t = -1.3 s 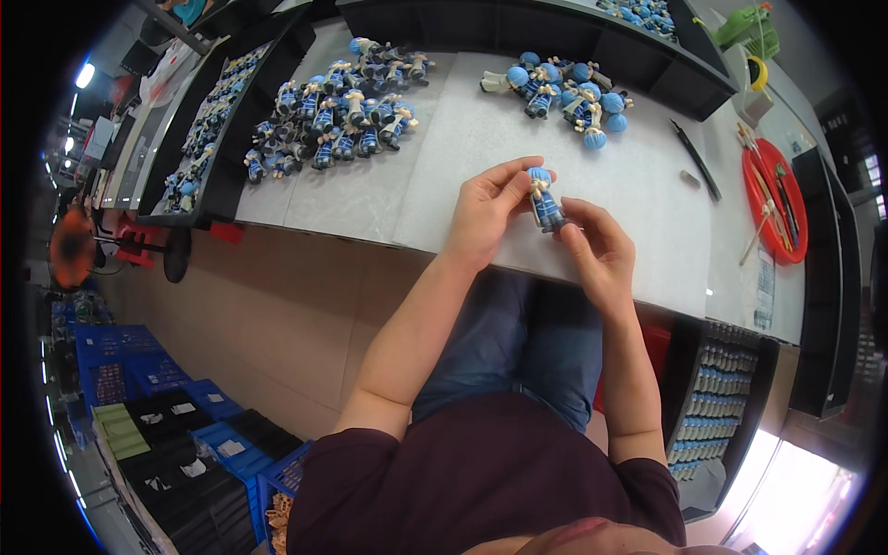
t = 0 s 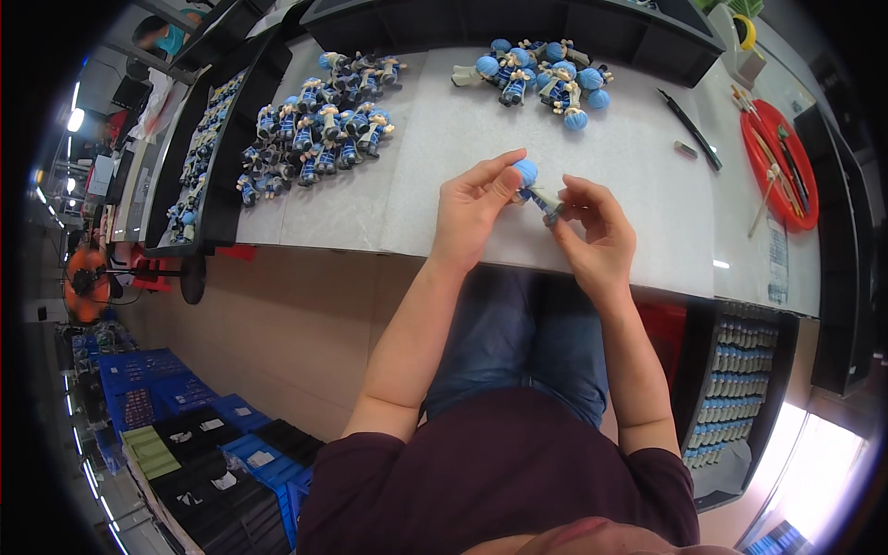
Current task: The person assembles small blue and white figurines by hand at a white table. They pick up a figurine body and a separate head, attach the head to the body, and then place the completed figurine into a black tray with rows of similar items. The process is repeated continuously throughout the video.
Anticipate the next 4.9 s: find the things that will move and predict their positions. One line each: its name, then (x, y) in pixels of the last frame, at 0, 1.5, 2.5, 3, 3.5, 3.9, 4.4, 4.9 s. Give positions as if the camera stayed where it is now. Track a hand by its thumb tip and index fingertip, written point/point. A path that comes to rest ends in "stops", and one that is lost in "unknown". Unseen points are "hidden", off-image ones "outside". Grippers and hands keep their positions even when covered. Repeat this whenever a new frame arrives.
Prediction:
blue-haired figurine: (536, 190) (727, 458) hidden hidden hidden hidden hidden hidden
blue-haired figurine: (475, 72) (475, 72) (475, 72) (467, 76) (496, 106) (491, 116) (505, 184) (463, 161)
left hand: (512, 171)/(520, 155) (481, 164)/(485, 144) (523, 190)/(528, 171) (530, 202)/(538, 186) (514, 193)/(524, 178) (465, 161)/(482, 144) (451, 160)/(480, 146) (448, 155)/(463, 134)
right hand: (553, 220)/(564, 179) (726, 464)/(731, 461) (787, 340)/(799, 332) (468, 91)/(469, 58) (507, 125)/(508, 108) (476, 146)/(488, 129) (534, 232)/(547, 198) (708, 453)/(715, 440)

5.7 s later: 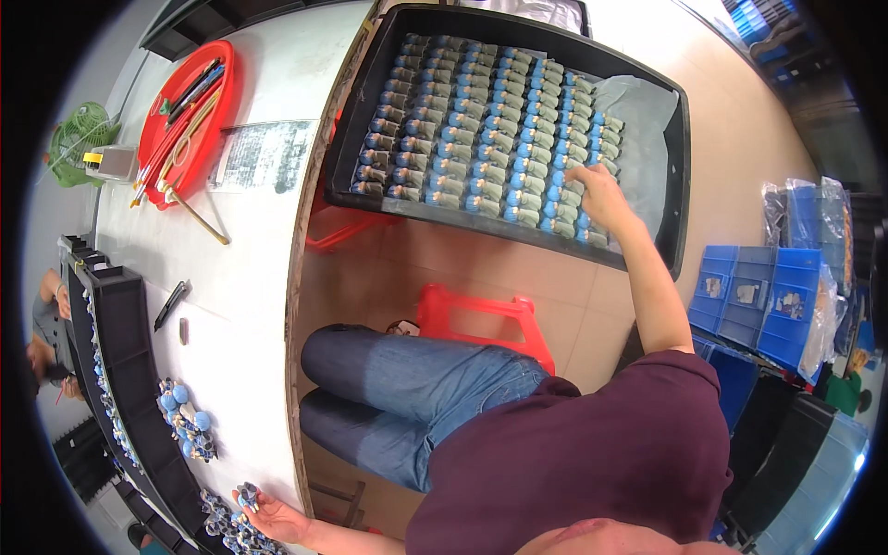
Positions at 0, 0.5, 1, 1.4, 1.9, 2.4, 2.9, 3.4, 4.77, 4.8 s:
left hand: (245, 509)/(234, 490) (246, 508)/(234, 489) (249, 508)/(237, 487) (248, 506)/(235, 487) (249, 510)/(234, 493) (246, 510)/(231, 493) (253, 498)/(236, 483) (247, 495)/(237, 473) stops
right hand: (592, 194)/(571, 174) (592, 149)/(577, 130) (588, 114)/(581, 101) (568, 106)/(560, 97) (594, 85)/(592, 73) (587, 87)/(582, 78) (513, 99)/(507, 86) (265, 478)/(248, 468) (268, 480)/(262, 470) (268, 480)/(262, 470)

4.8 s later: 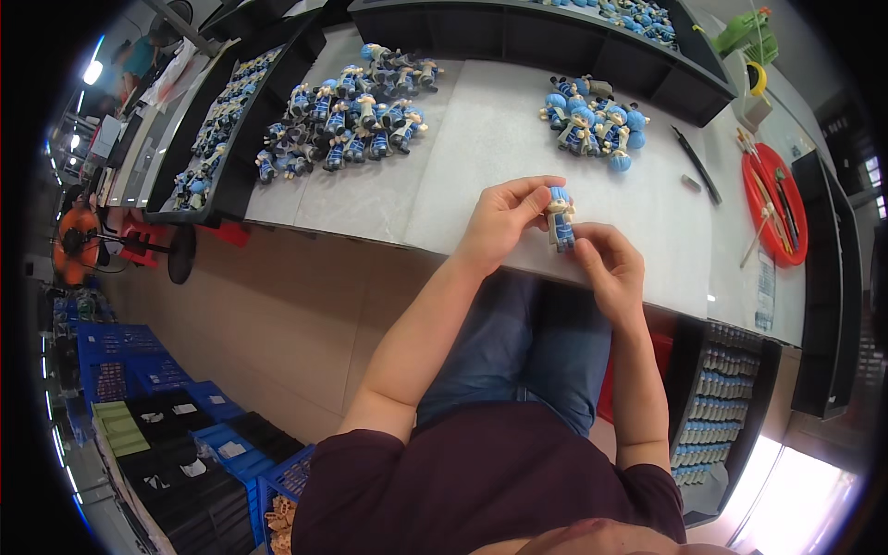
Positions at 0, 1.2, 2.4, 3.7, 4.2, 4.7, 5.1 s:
left hand: (546, 189)/(562, 183) (554, 200)/(565, 181) (416, 100)/(401, 102) (542, 181)/(558, 168) (543, 184)/(558, 171) (541, 186)/(559, 173) (544, 189)/(560, 178)
right hand: (579, 244)/(573, 228) (562, 250)/(574, 225) (620, 157)/(621, 136) (579, 222)/(570, 207) (574, 230)/(571, 209) (558, 242)/(568, 210) (558, 243)/(568, 210)

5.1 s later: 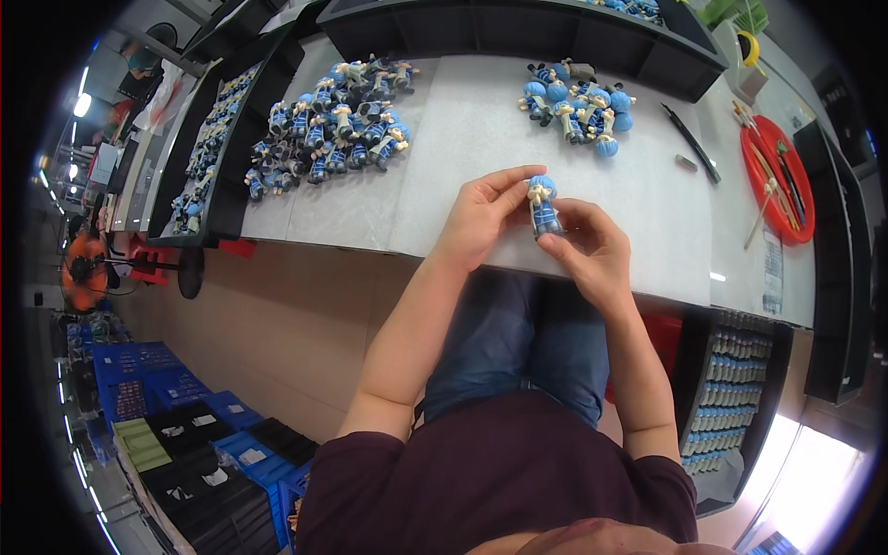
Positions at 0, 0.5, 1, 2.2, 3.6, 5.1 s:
blue-haired figurine: (544, 207) (552, 201) (580, 205) (594, 212) (761, 350) (736, 440)
left hand: (526, 183)/(543, 170) (531, 179)/(547, 168) (564, 198)/(572, 178) (571, 201)/(568, 177) (688, 276)/(706, 266) unknown
right hand: (543, 238)/(554, 202) (560, 233)/(561, 201) (578, 244)/(584, 216) (589, 247)/(624, 211) (746, 363)/(756, 361) (736, 440)/(739, 438)

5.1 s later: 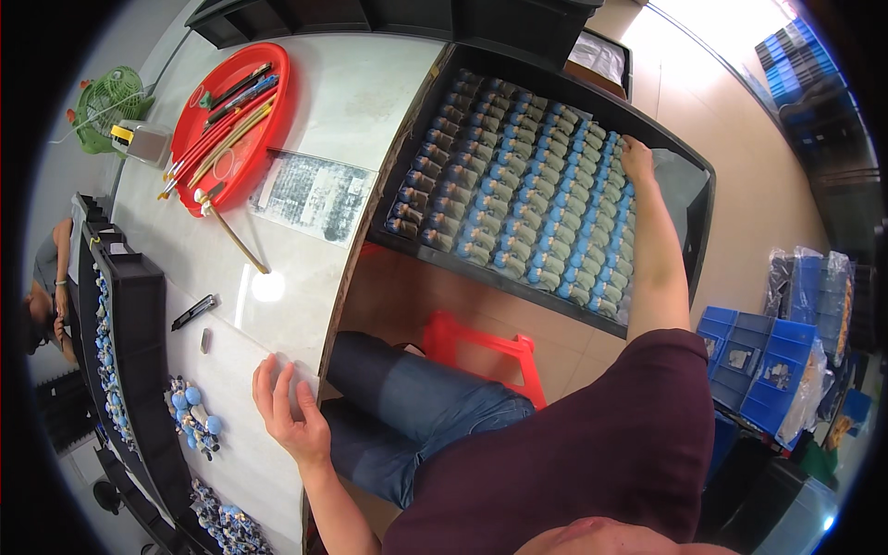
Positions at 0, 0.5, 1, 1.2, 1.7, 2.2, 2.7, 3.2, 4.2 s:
right hand: (624, 144)/(624, 135) (616, 161)/(605, 150) (577, 262)/(557, 252) (578, 249)/(558, 238) (585, 215)/(575, 209) (589, 165)/(587, 164) (608, 187)/(602, 177) (365, 400)/(352, 404) (261, 437)/(255, 439)

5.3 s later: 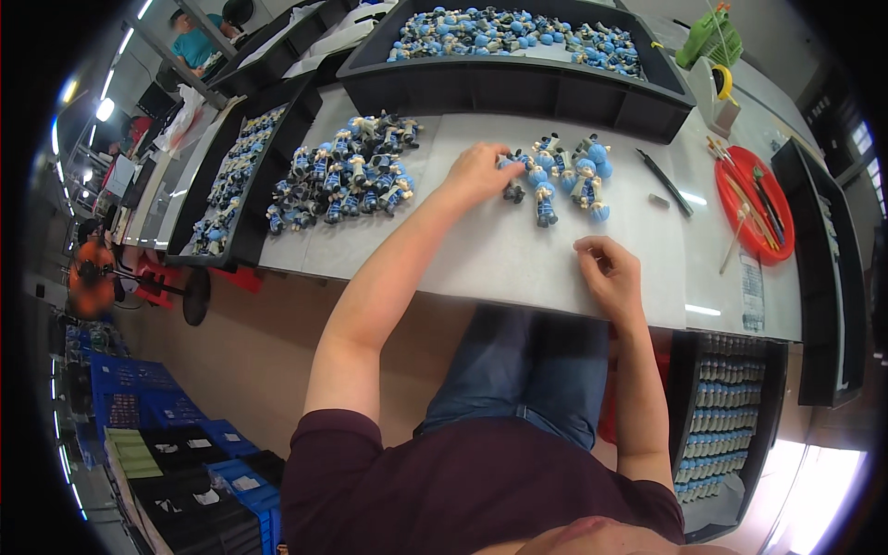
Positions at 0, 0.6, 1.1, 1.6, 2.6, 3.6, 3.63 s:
blue-haired figurine: (511, 176) (516, 230) (509, 243) stops
left hand: (515, 163)/(503, 151) (499, 215)/(513, 203) (495, 223)/(509, 210) (492, 220)/(509, 211) (496, 222)/(507, 210) stops
right hand: (585, 253)/(582, 245) (527, 257)/(534, 229) (524, 262)/(522, 244) (521, 267)/(520, 245) (521, 273)/(530, 235) stops

